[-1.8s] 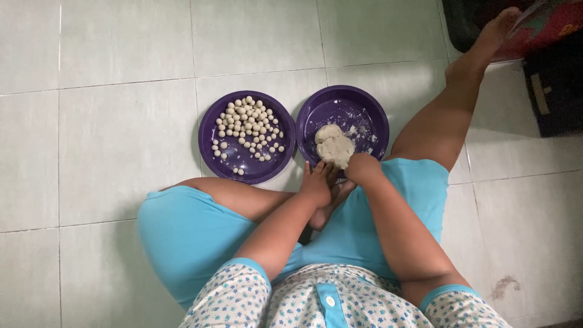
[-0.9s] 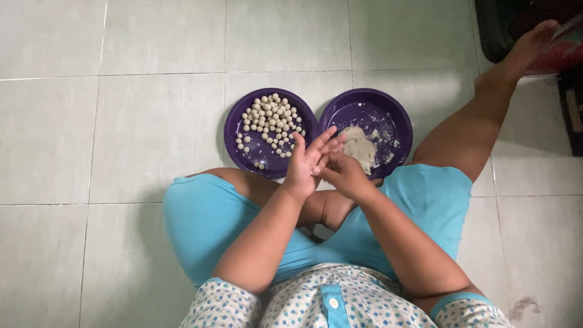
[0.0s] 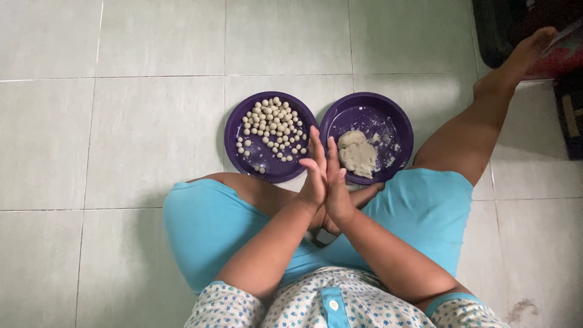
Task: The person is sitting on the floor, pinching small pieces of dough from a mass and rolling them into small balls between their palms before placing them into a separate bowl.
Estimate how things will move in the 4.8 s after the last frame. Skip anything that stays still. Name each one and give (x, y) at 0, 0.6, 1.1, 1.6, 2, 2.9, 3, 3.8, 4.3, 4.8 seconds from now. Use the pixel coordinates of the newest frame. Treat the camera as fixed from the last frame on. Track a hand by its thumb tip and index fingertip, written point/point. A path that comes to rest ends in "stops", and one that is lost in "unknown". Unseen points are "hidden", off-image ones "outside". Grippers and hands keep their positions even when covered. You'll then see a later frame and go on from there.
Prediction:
left hand: (324, 156)/(317, 129) (305, 165)/(316, 128) (298, 164)/(315, 128) (291, 161)/(313, 129) (312, 172)/(333, 134) (325, 163)/(334, 133) (299, 168)/(323, 132) (289, 155)/(308, 123) (290, 157)/(316, 126) (286, 157)/(313, 129)
right hand: (338, 154)/(331, 132) (347, 158)/(338, 133) (344, 167)/(336, 138) (348, 168)/(338, 137) (367, 156)/(356, 125) (355, 162)/(340, 123) (352, 168)/(338, 127) (358, 177)/(336, 133) (340, 172)/(331, 138) (338, 168)/(336, 141)

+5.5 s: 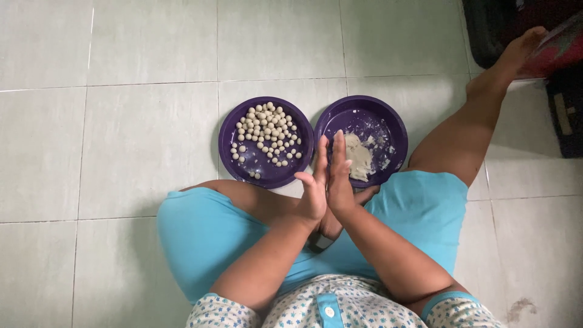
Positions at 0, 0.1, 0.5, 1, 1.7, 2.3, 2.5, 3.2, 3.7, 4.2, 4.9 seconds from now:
small dough ball: hidden hidden hidden (330, 193) (329, 192) (328, 191) (327, 191) (320, 191) (317, 192) (321, 195) (326, 194)
left hand: (297, 172)/(324, 137) (291, 172)/(321, 134) (299, 180)/(324, 138) (298, 180)/(328, 136) (287, 175)/(318, 133) (291, 172)/(320, 134) (289, 177)/(322, 133) (293, 163)/(305, 130) (309, 155)/(302, 130) (295, 168)/(300, 129) (305, 168)/(316, 134)

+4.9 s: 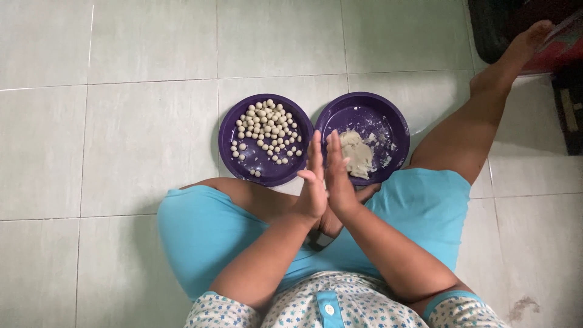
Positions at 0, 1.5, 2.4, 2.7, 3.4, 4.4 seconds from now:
small dough ball: (326, 193) (313, 165) (273, 167) stops
left hand: (304, 167)/(316, 132) (277, 160)/(299, 137) (352, 181)/(339, 166) (351, 193)/(347, 172) (350, 192)/(351, 169) (328, 158)/(332, 142)
right hand: (345, 158)/(327, 137) (351, 149)/(311, 147) (375, 163)/(377, 163) (359, 171)/(378, 154) (358, 168)/(365, 161) (349, 157)/(346, 155)

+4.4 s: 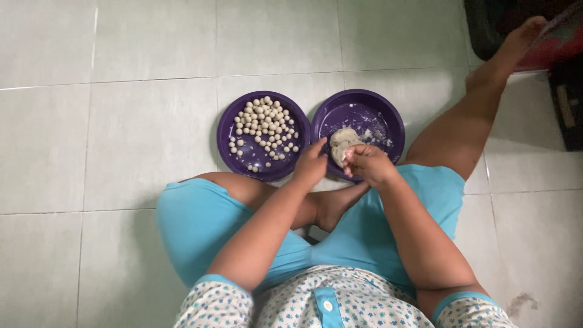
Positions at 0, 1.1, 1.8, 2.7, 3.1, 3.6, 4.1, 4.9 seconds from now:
small dough ball: (347, 155) hidden hidden hidden hidden hidden (326, 187) hidden
left hand: (324, 156)/(328, 141) (285, 148)/(326, 130) (298, 159)/(321, 127) (315, 160)/(314, 127) (290, 175)/(312, 128) (282, 169)/(309, 126) (292, 167)/(314, 128) (287, 163)/(303, 125)
right hand: (345, 156)/(342, 154) (337, 149)/(333, 124) (348, 163)/(339, 131) (356, 169)/(341, 130) (359, 164)/(342, 128) (357, 174)/(334, 128) (342, 172)/(336, 123) (335, 177)/(327, 131)

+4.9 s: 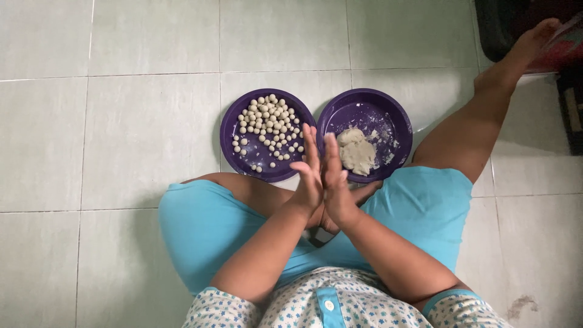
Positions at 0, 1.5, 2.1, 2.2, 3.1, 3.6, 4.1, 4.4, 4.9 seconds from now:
left hand: (293, 164)/(309, 126) (301, 168)/(313, 131) (298, 163)/(308, 128) (302, 165)/(316, 131) (332, 170)/(298, 146) (309, 164)/(311, 130) (310, 170)/(318, 130) (317, 179)/(326, 139) (312, 177)/(325, 140)
right hand: (343, 180)/(335, 132) (337, 173)/(326, 131) (336, 177)/(324, 136) (344, 168)/(332, 129) (335, 177)/(326, 143) (329, 172)/(322, 141) (339, 168)/(328, 139) (359, 155)/(351, 126) (358, 154)/(348, 127)

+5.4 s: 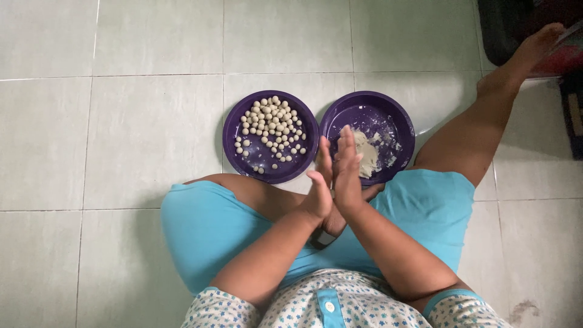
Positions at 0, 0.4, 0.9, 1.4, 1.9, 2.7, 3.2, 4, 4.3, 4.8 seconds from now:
small dough ball: hidden hidden (324, 194) (322, 172) (285, 161) (279, 160) stops
left hand: (309, 176)/(324, 140) (300, 165)/(315, 134) (293, 166)/(312, 131) (295, 166)/(310, 135) (281, 159)/(293, 159) (355, 188)/(350, 168) (356, 184)/(355, 164) stops
right hand: (362, 155)/(349, 127) (356, 153)/(340, 138) (352, 152)/(323, 152) (346, 144)/(314, 151) (302, 145)/(296, 145) (370, 164)/(378, 156) (364, 155)/(369, 150) (370, 158)/(371, 157) (371, 157)/(373, 156) (366, 164)/(369, 167)

